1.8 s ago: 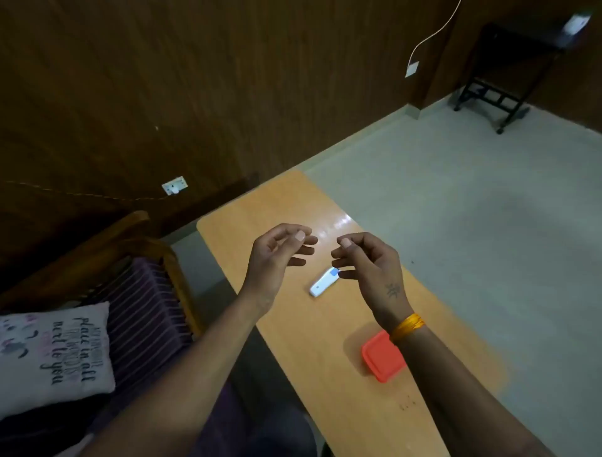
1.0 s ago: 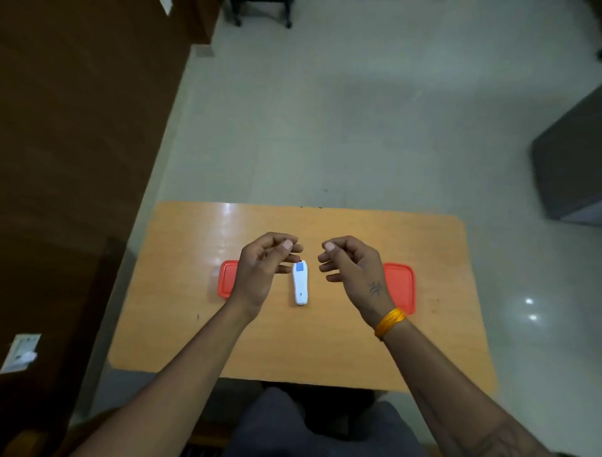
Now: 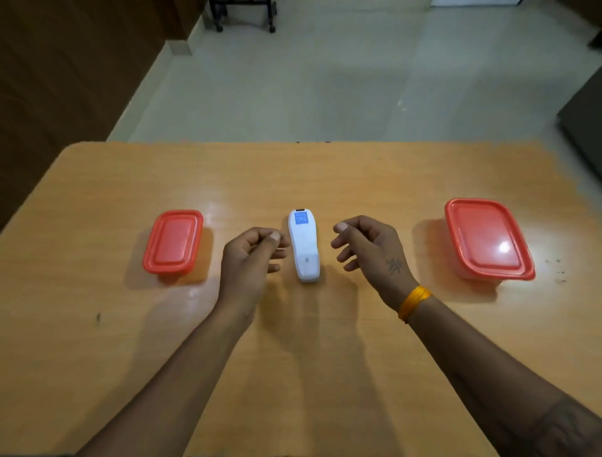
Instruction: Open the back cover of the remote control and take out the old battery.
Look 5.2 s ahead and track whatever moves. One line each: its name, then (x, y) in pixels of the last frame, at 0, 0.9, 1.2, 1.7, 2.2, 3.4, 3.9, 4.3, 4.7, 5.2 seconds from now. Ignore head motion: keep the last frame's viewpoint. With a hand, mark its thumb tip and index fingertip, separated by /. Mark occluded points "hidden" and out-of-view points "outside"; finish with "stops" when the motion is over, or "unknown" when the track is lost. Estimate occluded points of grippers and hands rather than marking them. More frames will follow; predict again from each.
white remote control: (305, 245) (304, 247) (314, 257) (336, 294) (333, 285) (314, 279) (307, 288) (300, 298) (300, 300) (301, 303)
white battery cover: (308, 267) (309, 269) (316, 281) (342, 331) (337, 323) (332, 308) (338, 311) (346, 307) (342, 311) hidden
red battery: hidden hidden hidden hidden hidden hidden (322, 322) (311, 326) (303, 328) (305, 330)
red battery: hidden hidden hidden hidden hidden hidden (314, 314) (306, 317) (295, 319) (297, 320)
left hand: (271, 238)/(283, 240) (289, 274)/(303, 265) (305, 270)/(309, 278) (331, 316)/(333, 316) (331, 301)/(331, 307) (316, 290)/(321, 297) (308, 290)/(311, 298) (306, 296)/(297, 306) (301, 300)/(287, 307) (305, 349)/(303, 302)
right hand: (343, 225)/(337, 234) (319, 253)/(323, 268) (312, 266)/(326, 266) (351, 310)/(337, 321) (340, 303)/(333, 313) (323, 318)/(342, 304) (332, 311)/(337, 309) (331, 322)/(356, 300) (328, 323)/(353, 302) (318, 338)/(322, 326)

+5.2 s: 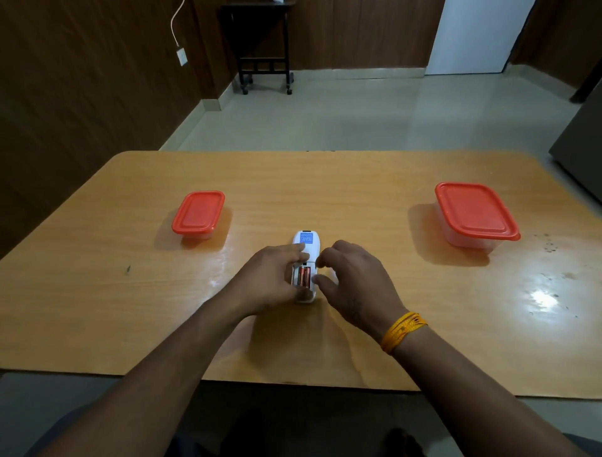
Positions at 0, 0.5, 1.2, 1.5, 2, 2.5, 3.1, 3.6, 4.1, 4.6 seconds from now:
left hand: (307, 291)/(306, 255) (310, 297)/(299, 264) (305, 298)/(305, 268) (306, 303)/(306, 269) (301, 297)/(297, 261) (304, 298)/(300, 267) (303, 298)/(301, 265) (302, 298)/(298, 263) (301, 269)/(302, 259) (297, 266)/(296, 258)
right hand: (319, 277)/(323, 268) (307, 277)/(305, 276) (302, 269)/(307, 269) (299, 285)/(300, 271) (302, 285)/(298, 281) (308, 289)/(299, 284) (322, 253)/(317, 261) (307, 262)/(314, 255) (311, 262)/(315, 258) (319, 263)/(318, 260)

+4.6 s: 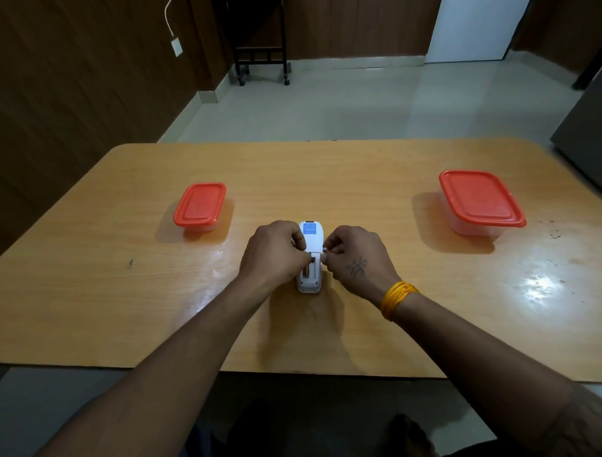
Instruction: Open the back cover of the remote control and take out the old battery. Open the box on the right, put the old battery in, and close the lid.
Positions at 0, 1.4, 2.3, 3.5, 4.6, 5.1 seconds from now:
red battery: hidden (383, 249) (428, 292) stops
red battery: (307, 269) (356, 257) (418, 291) stops
large clear plastic box: (475, 222) (475, 222) (475, 222) (471, 216) (403, 229) (423, 225)
large red lid: (482, 198) (482, 198) (482, 198) (492, 194) (459, 189) (505, 174)
left hand: (303, 257)/(303, 248) (358, 243)/(356, 242) (424, 270)/(419, 275) (452, 189)/(456, 193) (429, 246)/(381, 182) (434, 233)/(388, 176)
right hand: (326, 253)/(325, 250) (375, 245)/(379, 242) (434, 278)/(436, 279) (505, 219)/(508, 209) (468, 196)/(457, 189) (506, 182)/(488, 192)

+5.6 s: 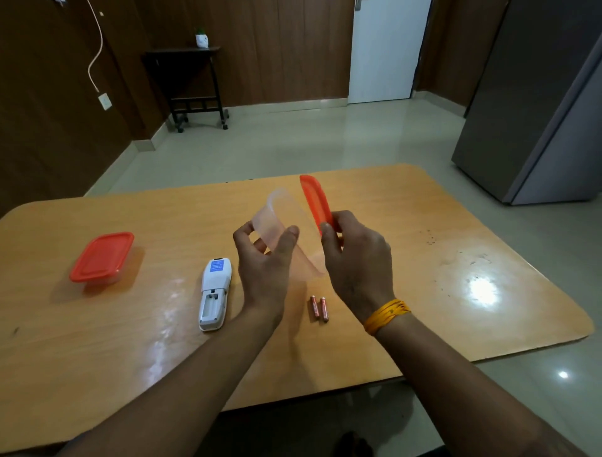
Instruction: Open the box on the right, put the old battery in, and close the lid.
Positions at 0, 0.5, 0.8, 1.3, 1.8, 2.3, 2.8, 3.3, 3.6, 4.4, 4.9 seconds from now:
red battery: (324, 309) (324, 309) (324, 309) (324, 309) (327, 285) (331, 262) (334, 238) (340, 249) (343, 256) hidden hidden
large clear plastic box: (285, 234) (322, 241) (331, 244) (335, 252) stops
large red lid: (318, 207) (378, 233) (393, 255) (403, 268) (403, 268) (403, 268) (403, 268) (403, 268) (393, 268) (422, 243) (351, 234)
left hand: (294, 228)/(260, 220) (294, 219)/(300, 234) (317, 228)/(295, 234) (307, 240)/(288, 219) (322, 293)/(319, 293) (315, 296)/(312, 295) (317, 242)/(316, 243) (324, 240)/(322, 235) (374, 274)/(379, 261) (387, 239)/(386, 229) (307, 213)/(317, 220)
right hand: (327, 222)/(329, 219) (403, 226)/(399, 213) (411, 240)/(409, 235) (410, 246)/(420, 239) (328, 301)/(328, 284) (328, 297)/(335, 290) (335, 241)/(339, 235) (344, 240)/(348, 237) (390, 245)/(392, 235) (409, 226)/(412, 218) (366, 219)/(374, 211)

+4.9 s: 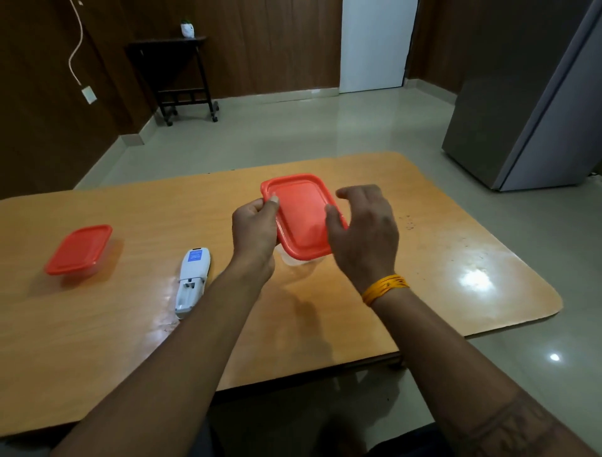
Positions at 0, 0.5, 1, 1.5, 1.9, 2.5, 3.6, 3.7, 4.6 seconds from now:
large clear plastic box: (299, 256) (299, 256) (288, 249) (282, 242) (279, 242) hidden hidden (312, 251) (383, 171)
large red lid: (304, 216) (292, 212) (293, 225) (289, 216) (286, 216) (297, 246) (303, 229) (311, 221) (382, 154)
left hand: (275, 199)/(285, 206) (273, 214)/(273, 220) (278, 221)/(271, 235) (268, 206)/(259, 197) (261, 195)/(273, 226) (267, 197)/(286, 234) (272, 221)/(272, 226) (282, 221)/(281, 225) (367, 161)/(364, 164)
right hand: (333, 203)/(342, 195) (324, 200)/(326, 206) (320, 212)/(324, 218) (317, 208)/(312, 226) (312, 204)/(304, 225) (320, 209)/(308, 241) (330, 213)/(332, 224) (340, 209)/(340, 218) (407, 156)/(403, 153)

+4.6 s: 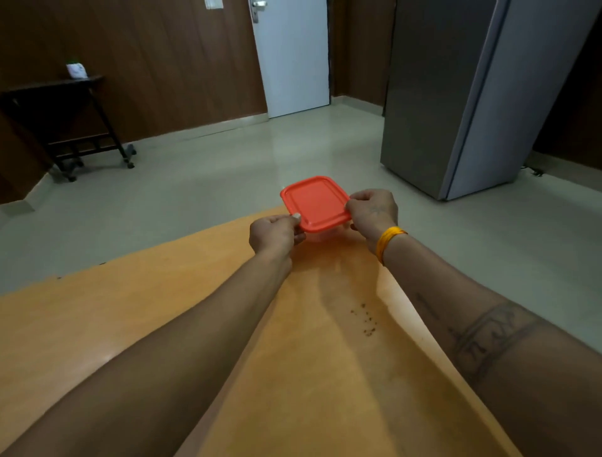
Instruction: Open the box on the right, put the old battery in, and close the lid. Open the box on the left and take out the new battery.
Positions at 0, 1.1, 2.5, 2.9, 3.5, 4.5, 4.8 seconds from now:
large clear plastic box: (322, 229) (325, 204) stops
large red lid: (317, 203) (324, 188) stops
left hand: (298, 219)/(295, 222) (233, 213)/(235, 219) outside outside outside unknown
right hand: (348, 206)/(343, 202) (299, 222)/(297, 216) outside outside unknown

